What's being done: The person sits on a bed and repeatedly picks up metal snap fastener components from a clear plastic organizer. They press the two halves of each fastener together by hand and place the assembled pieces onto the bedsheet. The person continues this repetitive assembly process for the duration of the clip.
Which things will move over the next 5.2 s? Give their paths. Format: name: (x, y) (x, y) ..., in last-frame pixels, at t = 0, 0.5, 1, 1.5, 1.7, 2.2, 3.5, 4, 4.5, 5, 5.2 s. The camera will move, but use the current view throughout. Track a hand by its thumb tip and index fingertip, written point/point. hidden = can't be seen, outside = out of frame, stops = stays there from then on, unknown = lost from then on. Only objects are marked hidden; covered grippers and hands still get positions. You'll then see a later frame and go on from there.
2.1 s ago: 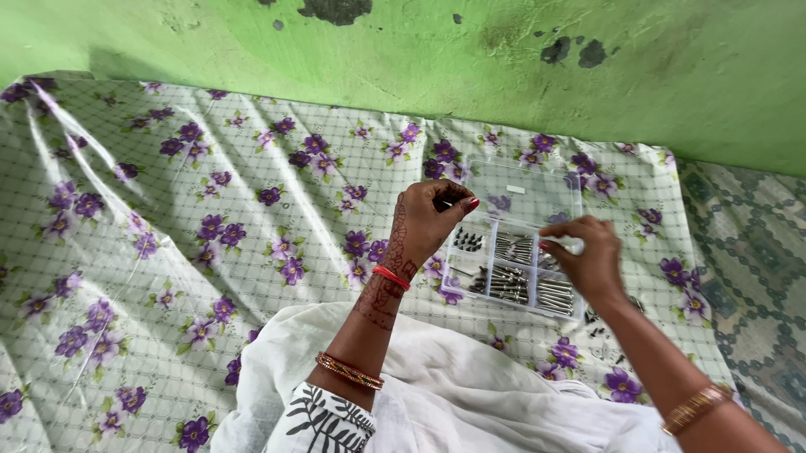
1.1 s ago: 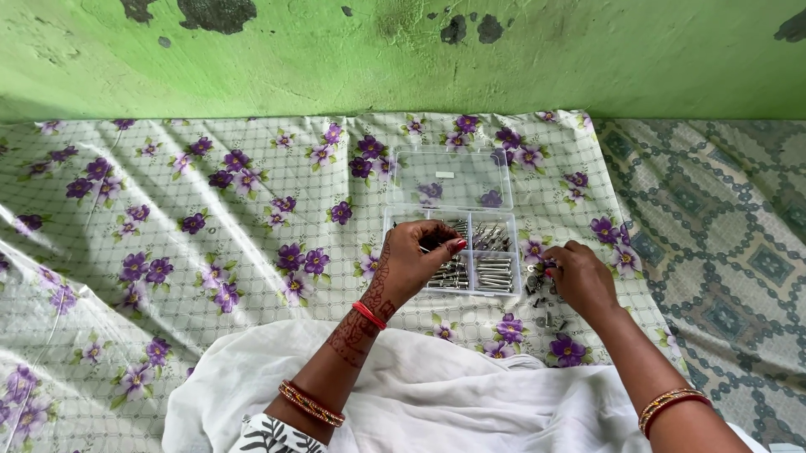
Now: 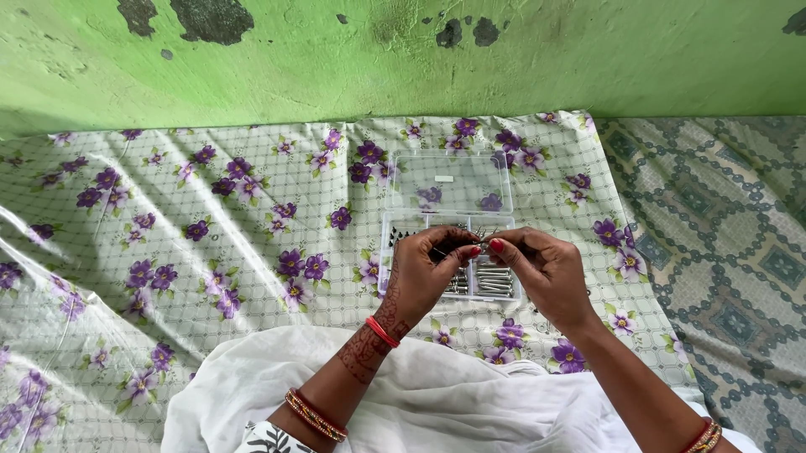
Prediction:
white cotton swab: (445, 254) (447, 251) (448, 251) (448, 252) (449, 252) (450, 252) (453, 252) (420, 226) (335, 194) stops
small black screw: (484, 244) (483, 244) (484, 242) (484, 244) (485, 242) (485, 242) (486, 243) (490, 229) (399, 221) hidden hidden
left hand: (471, 248)/(474, 238) (473, 247)/(474, 236) (474, 248)/(476, 236) (477, 248)/(478, 237) (475, 248)/(475, 238) (476, 247)/(476, 237) (474, 249)/(478, 237) (447, 222)/(446, 205) (362, 176)/(360, 164) stops
right hand: (498, 248)/(490, 239) (496, 251)/(489, 243) (496, 251)/(489, 244) (496, 251)/(489, 243) (498, 250)/(490, 242) (498, 249)/(489, 241) (498, 251)/(490, 245) (502, 234)/(497, 228) (404, 218)/(401, 213) (401, 227)/(397, 218) (400, 227)/(395, 217)

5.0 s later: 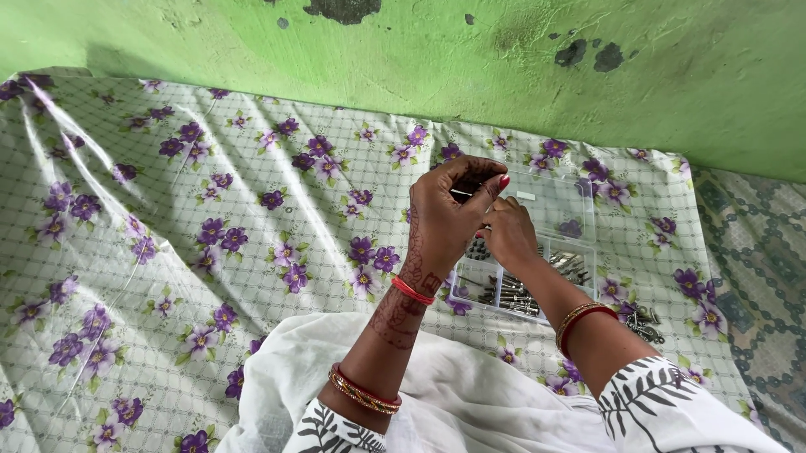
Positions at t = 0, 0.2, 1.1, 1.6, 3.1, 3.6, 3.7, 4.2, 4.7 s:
white cotton swab: (466, 194) (468, 195) (556, 280) (548, 283) (549, 286) (561, 286) (564, 285) (574, 265) (575, 265)
small black screw: hidden hidden hidden hidden (651, 297) (641, 272) (626, 273) (623, 256) (614, 258)
left hand: (505, 179)/(500, 171) (505, 183)/(502, 172) (597, 282)/(594, 273) (583, 286)/(581, 280) (586, 288)/(583, 282) (600, 289)/(592, 278) (604, 291)/(593, 271) (604, 261)/(607, 250) (590, 262)/(609, 248)
right hand: (483, 236)/(481, 227) (483, 236)/(481, 226) (659, 331)/(651, 317) (660, 321)/(652, 316) (654, 305)/(658, 298) (649, 280)/(648, 269) (634, 282)/(634, 273) (640, 271)/(634, 252) (630, 267)/(614, 261)

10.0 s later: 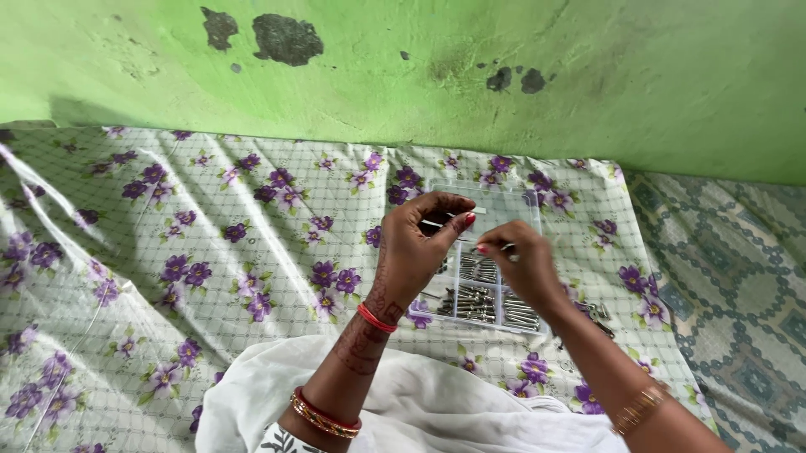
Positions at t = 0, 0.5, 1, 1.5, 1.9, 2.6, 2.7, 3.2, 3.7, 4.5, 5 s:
white cotton swab: (447, 223) (416, 217) (418, 218) (481, 267) (493, 290) (485, 285) (484, 284) (487, 285) (487, 283) (481, 275) (508, 290)
small black screw: hidden hidden hidden hidden hidden hidden hidden hidden hidden (568, 280) (539, 273)
left hand: (470, 219)/(469, 207) (447, 207)/(447, 195) (448, 209)/(448, 197) (517, 264)/(514, 255) (522, 290)/(523, 284) (515, 284)/(515, 275) (512, 285)/(513, 277) (514, 285)/(515, 278) (518, 283)/(517, 275) (508, 274)/(507, 266) (535, 287)/(534, 272)
right hand: (482, 247)/(482, 244) (448, 247)/(446, 228) (448, 241)/(447, 222) (608, 298)/(607, 286) (606, 331)/(604, 324) (593, 317)/(594, 319) (589, 321)/(595, 320) (607, 302)/(599, 289) (594, 310)/(593, 306) (571, 286)/(570, 274) (552, 284)/(547, 273)

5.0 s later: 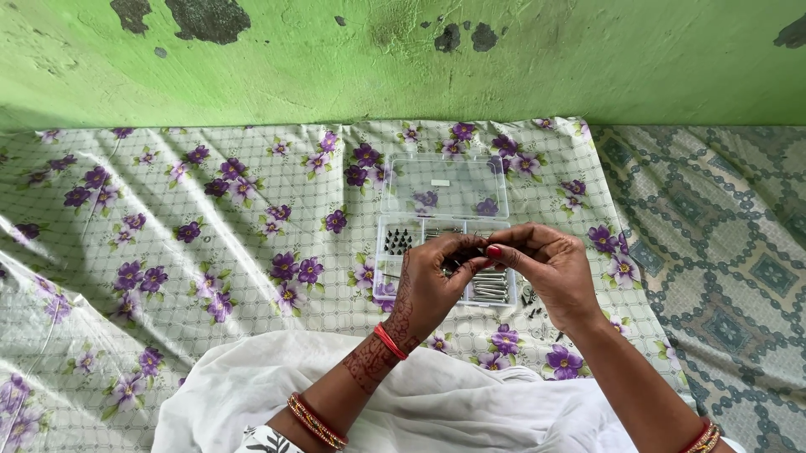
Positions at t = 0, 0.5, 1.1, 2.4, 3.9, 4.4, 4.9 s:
white cotton swab: (456, 264) (447, 264) (451, 252) (450, 257) (449, 261) (453, 251) (408, 217)
small black screw: (486, 244) (484, 245) (483, 245) (482, 241) (485, 242) (485, 242) (492, 225)
left hand: (483, 259)/(481, 244) (480, 250)/(476, 240) (474, 247)/(476, 239) (474, 246)/(476, 234) (478, 249)/(479, 236) (472, 249)/(477, 239) (435, 206)/(436, 195)
right hand: (499, 254)/(495, 243) (496, 252)/(489, 244) (494, 250)/(485, 246) (495, 249)/(489, 239) (497, 250)/(490, 241) (497, 248)/(487, 245) (504, 234)/(499, 222)

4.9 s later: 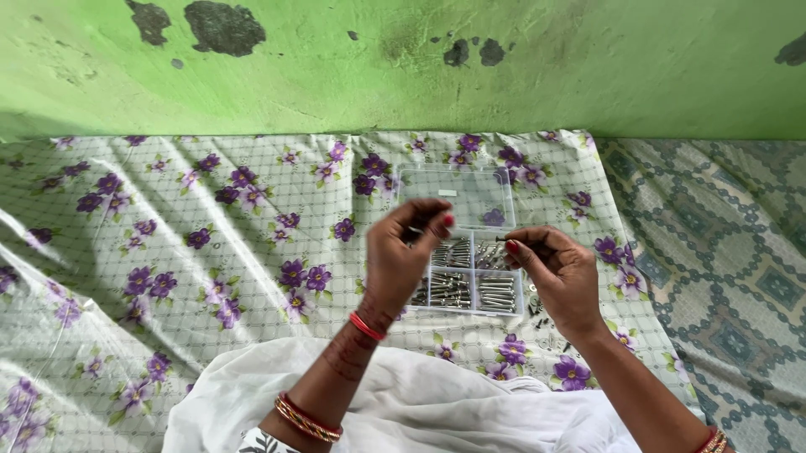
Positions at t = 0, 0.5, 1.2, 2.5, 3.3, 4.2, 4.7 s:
white cotton swab: (419, 230) (377, 216) (370, 218) (464, 289) (463, 282) (462, 271) (462, 268)
small black screw: (501, 239) (423, 238) hidden hidden hidden hidden hidden
left hand: (447, 220)/(448, 209) (402, 201)/(403, 190) (399, 205)/(397, 191) (495, 286)/(495, 280) (490, 273)/(496, 271) (489, 268)/(491, 257) (489, 267)/(488, 255)
right hand: (514, 248)/(508, 236) (428, 240)/(427, 234) (423, 247)/(419, 240) (571, 308)/(565, 305) (508, 270)/(501, 261) stops

